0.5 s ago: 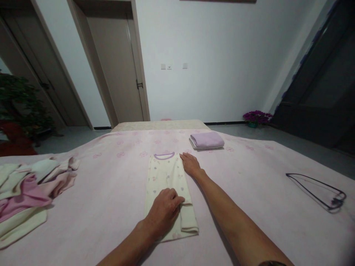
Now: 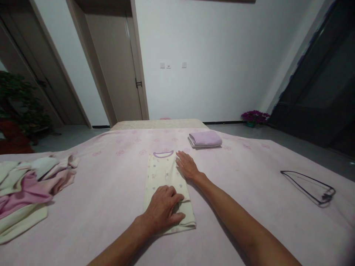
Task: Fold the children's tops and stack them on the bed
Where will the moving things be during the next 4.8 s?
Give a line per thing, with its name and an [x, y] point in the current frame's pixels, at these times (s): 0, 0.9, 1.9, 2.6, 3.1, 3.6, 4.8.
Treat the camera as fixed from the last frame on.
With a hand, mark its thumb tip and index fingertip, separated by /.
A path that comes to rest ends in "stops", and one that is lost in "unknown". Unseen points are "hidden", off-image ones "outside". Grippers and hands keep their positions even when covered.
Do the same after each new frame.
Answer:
left hand: [181, 216]/[183, 201] [155, 225]/[163, 201] [157, 176]/[159, 166] [177, 178]/[175, 166] [178, 177]/[175, 165] [167, 167]/[167, 157] [161, 210]/[167, 210]
right hand: [178, 162]/[177, 155] [174, 216]/[167, 196] [177, 215]/[169, 198] [181, 188]/[175, 184] [175, 159]/[176, 152] [174, 169]/[174, 160] [175, 201]/[175, 203]

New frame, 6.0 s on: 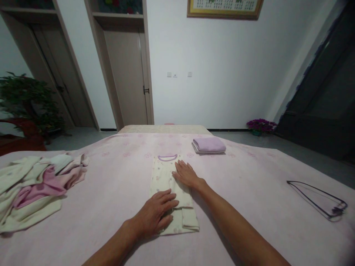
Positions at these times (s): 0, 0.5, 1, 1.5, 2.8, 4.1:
left hand: [170, 218]/[179, 203] [170, 218]/[179, 203] [168, 217]/[179, 205] [168, 217]/[178, 204] [145, 204]/[152, 201] [149, 204]/[156, 199]
right hand: [174, 173]/[176, 164] [174, 165]/[178, 158] [175, 163]/[177, 157] [175, 171]/[176, 163] [195, 197]/[185, 194] [188, 199]/[181, 193]

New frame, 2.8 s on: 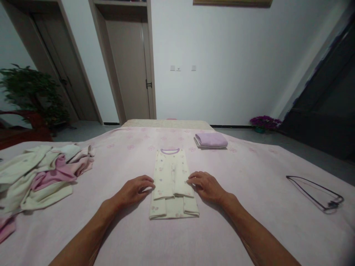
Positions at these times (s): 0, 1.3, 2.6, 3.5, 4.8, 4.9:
cream patterned children's top with purple collar: [172, 182] [172, 181] [171, 172] [171, 172] [171, 166] [171, 165]
left hand: [150, 191]/[156, 189] [154, 191]/[160, 187] [155, 175]/[154, 167] [151, 190]/[162, 173] [156, 166]/[156, 163] [156, 164]/[155, 161]
right hand: [197, 186]/[187, 184] [190, 188]/[184, 182] [190, 172]/[188, 164] [192, 186]/[183, 172] [188, 165]/[187, 162] [188, 163]/[187, 160]

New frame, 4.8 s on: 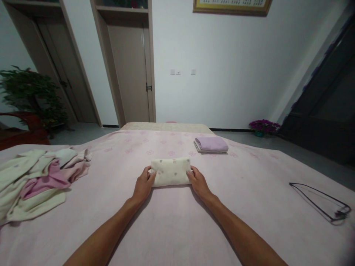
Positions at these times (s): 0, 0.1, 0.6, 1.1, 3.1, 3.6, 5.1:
cream patterned children's top with purple collar: [171, 172] [170, 171] [171, 172] [171, 172] [174, 178] [174, 178] [171, 180]

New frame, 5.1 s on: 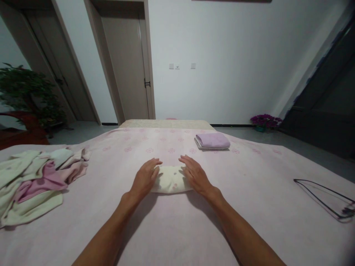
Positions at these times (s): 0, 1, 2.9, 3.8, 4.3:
cream patterned children's top with purple collar: [171, 180] [170, 180] [195, 148] [215, 135] [215, 137]
left hand: [155, 170]/[160, 165] [158, 177]/[152, 167] [163, 169]/[157, 161] [164, 170]/[160, 163] [164, 170]/[161, 164]
right hand: [185, 170]/[179, 162] [185, 176]/[186, 166] [203, 147]/[201, 145] [221, 135]/[219, 133] [229, 136]/[233, 133]

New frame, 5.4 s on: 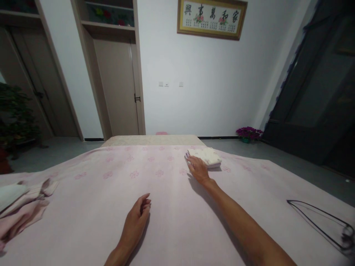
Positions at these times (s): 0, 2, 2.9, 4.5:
cream patterned children's top with purple collar: hidden outside [119, 230] [166, 259]
left hand: [150, 205]/[149, 196] [57, 180]/[58, 177] [124, 216]/[124, 203] outside
right hand: [189, 165]/[187, 161] [179, 202]/[177, 193] [169, 227]/[166, 220] [208, 174]/[201, 173]

